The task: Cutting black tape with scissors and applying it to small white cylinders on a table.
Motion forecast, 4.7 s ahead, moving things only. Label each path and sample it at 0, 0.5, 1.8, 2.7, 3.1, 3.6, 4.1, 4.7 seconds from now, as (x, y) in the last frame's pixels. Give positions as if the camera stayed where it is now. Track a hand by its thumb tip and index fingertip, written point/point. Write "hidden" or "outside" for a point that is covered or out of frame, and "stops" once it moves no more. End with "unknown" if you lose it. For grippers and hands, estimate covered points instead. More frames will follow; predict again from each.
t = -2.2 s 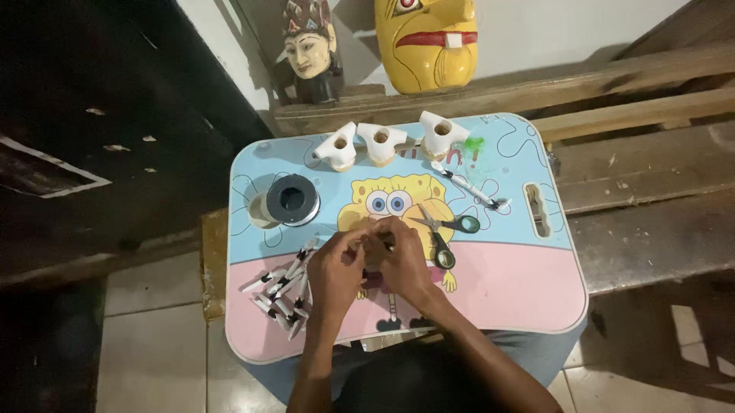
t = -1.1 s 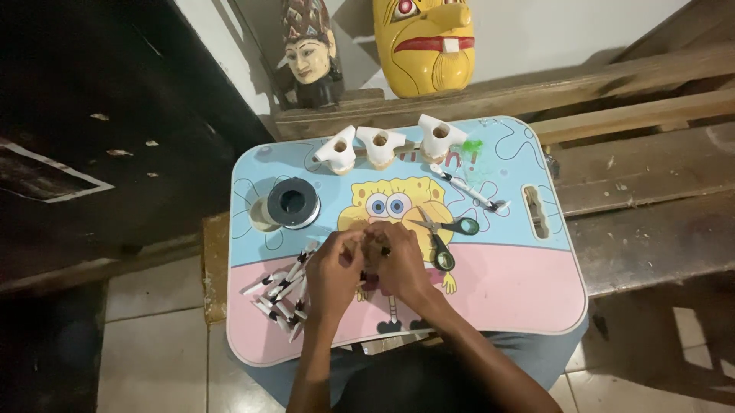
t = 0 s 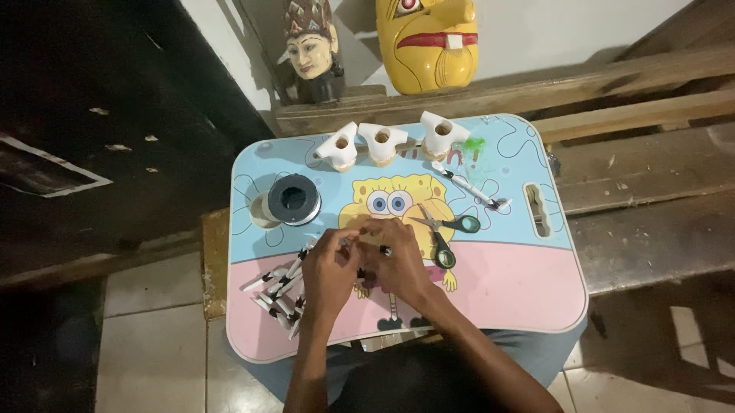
right hand: (358, 244)/(356, 223) (365, 250)/(363, 228) (370, 245)/(364, 232) (368, 245)/(365, 234) (372, 243)/(366, 234) (373, 245)/(368, 239) stops

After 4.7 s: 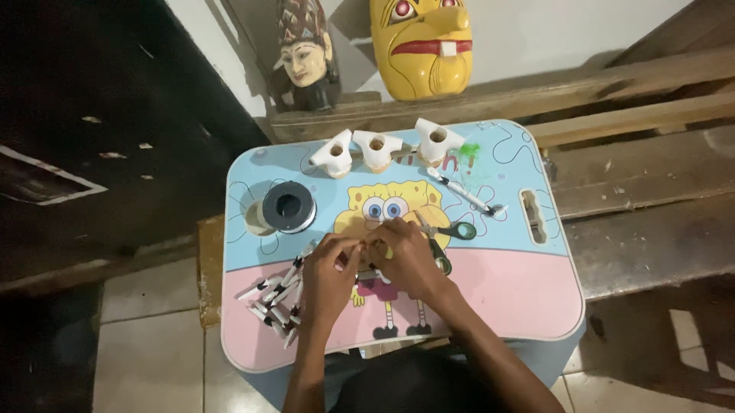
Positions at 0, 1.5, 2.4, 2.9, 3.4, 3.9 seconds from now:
white jointed stick with black bands and string: (370, 271) (376, 270) (353, 270) stops
left hand: (358, 249)/(361, 247) (362, 255)/(360, 253) (348, 244)/(350, 240) stops
right hand: (369, 248)/(369, 244) (378, 240)/(372, 235) (373, 242)/(369, 234) (362, 243)/(358, 237) stops

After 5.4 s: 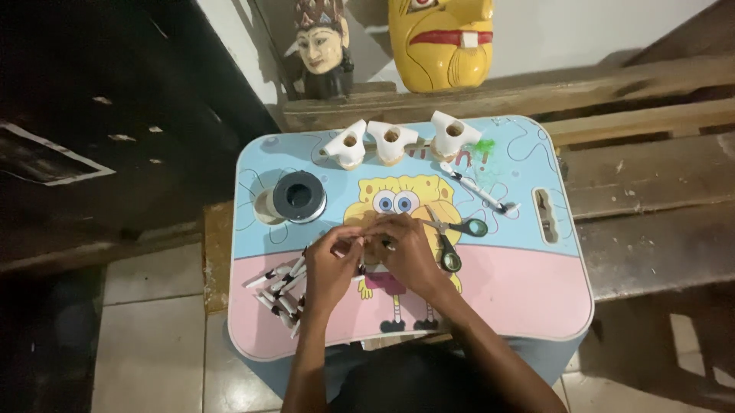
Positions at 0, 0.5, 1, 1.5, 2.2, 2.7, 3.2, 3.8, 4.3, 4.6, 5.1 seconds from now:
white jointed stick with black bands and string: (362, 262) (362, 269) (359, 266) (362, 270) (366, 270) (366, 271) (374, 251) (384, 248) (386, 249) (383, 249) (361, 261)
left hand: (359, 242)/(362, 230) (364, 249)/(364, 250) (361, 243)/(368, 233) (359, 243)/(362, 246) (364, 240)/(365, 241) (361, 241)/(358, 235) (360, 237)/(361, 235) (368, 236)/(365, 234) (362, 236)/(365, 228) (372, 249)/(371, 236) (356, 240)/(360, 233)
right hand: (372, 238)/(366, 232) (372, 247)/(366, 239) (370, 241)/(365, 233) (365, 244)/(367, 242) (364, 248)/(364, 240) (369, 241)/(366, 233) (373, 238)/(369, 233) (378, 243)/(366, 234) (381, 242)/(369, 230) (380, 241)/(375, 233) (384, 232)/(377, 218)

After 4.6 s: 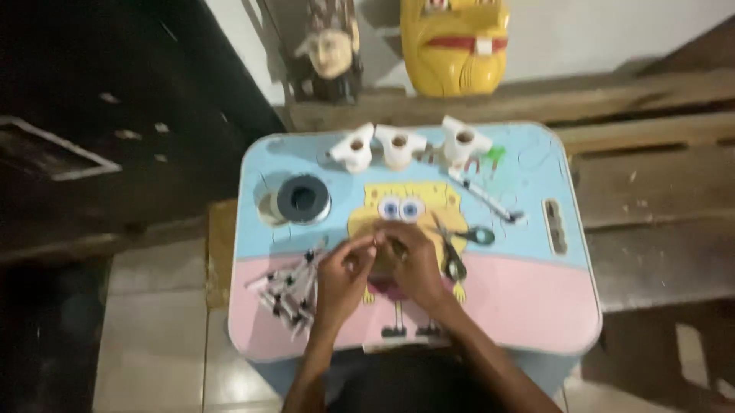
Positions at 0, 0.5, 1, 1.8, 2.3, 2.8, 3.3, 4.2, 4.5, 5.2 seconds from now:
white jointed stick with black bands and string: (385, 250) (362, 262) stops
left hand: (374, 251)/(374, 237) (358, 241)/(362, 233) (360, 237)/(363, 230) (358, 238)/(358, 232) (360, 243)/(360, 228) (358, 241)/(363, 232) (355, 239)/(361, 232) (358, 238)/(357, 232) (358, 240)/(363, 232) (361, 243)/(364, 239)
right hand: (382, 242)/(378, 234) (387, 232)/(380, 219) (376, 239)/(365, 226) (375, 240)/(369, 232) stops

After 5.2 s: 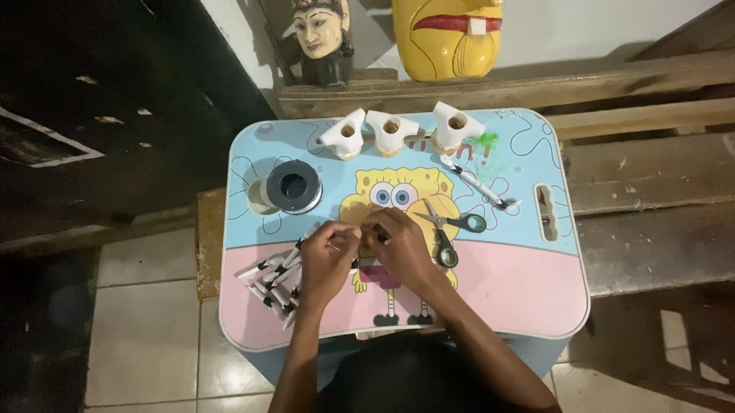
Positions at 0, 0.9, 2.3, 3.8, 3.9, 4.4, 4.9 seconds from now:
left hand: (355, 234)/(358, 230) (360, 230)/(359, 226) (357, 236)/(360, 231) (339, 238)/(341, 236) (337, 236)/(340, 235) (330, 232)/(330, 220) (349, 235)/(347, 233)

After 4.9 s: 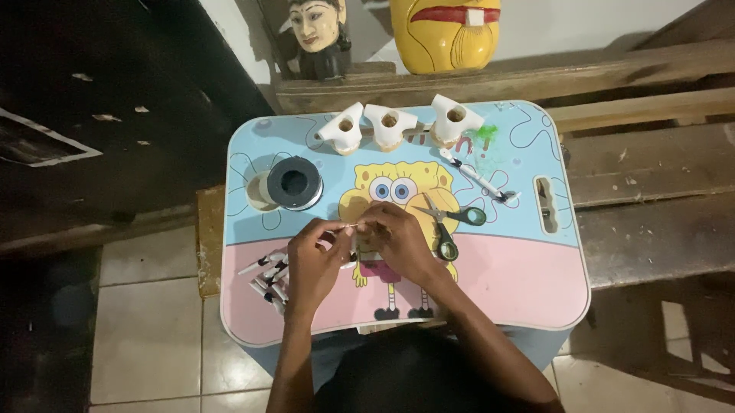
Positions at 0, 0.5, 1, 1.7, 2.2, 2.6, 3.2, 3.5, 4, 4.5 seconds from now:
left hand: (349, 230)/(347, 227) (330, 228)/(333, 227) (350, 231)/(351, 224) (345, 226)/(348, 220) (341, 224)/(344, 218) (353, 224)/(353, 217) (353, 220)/(358, 220) (359, 222)/(357, 221) (358, 227)/(357, 222) (345, 224)/(344, 213)

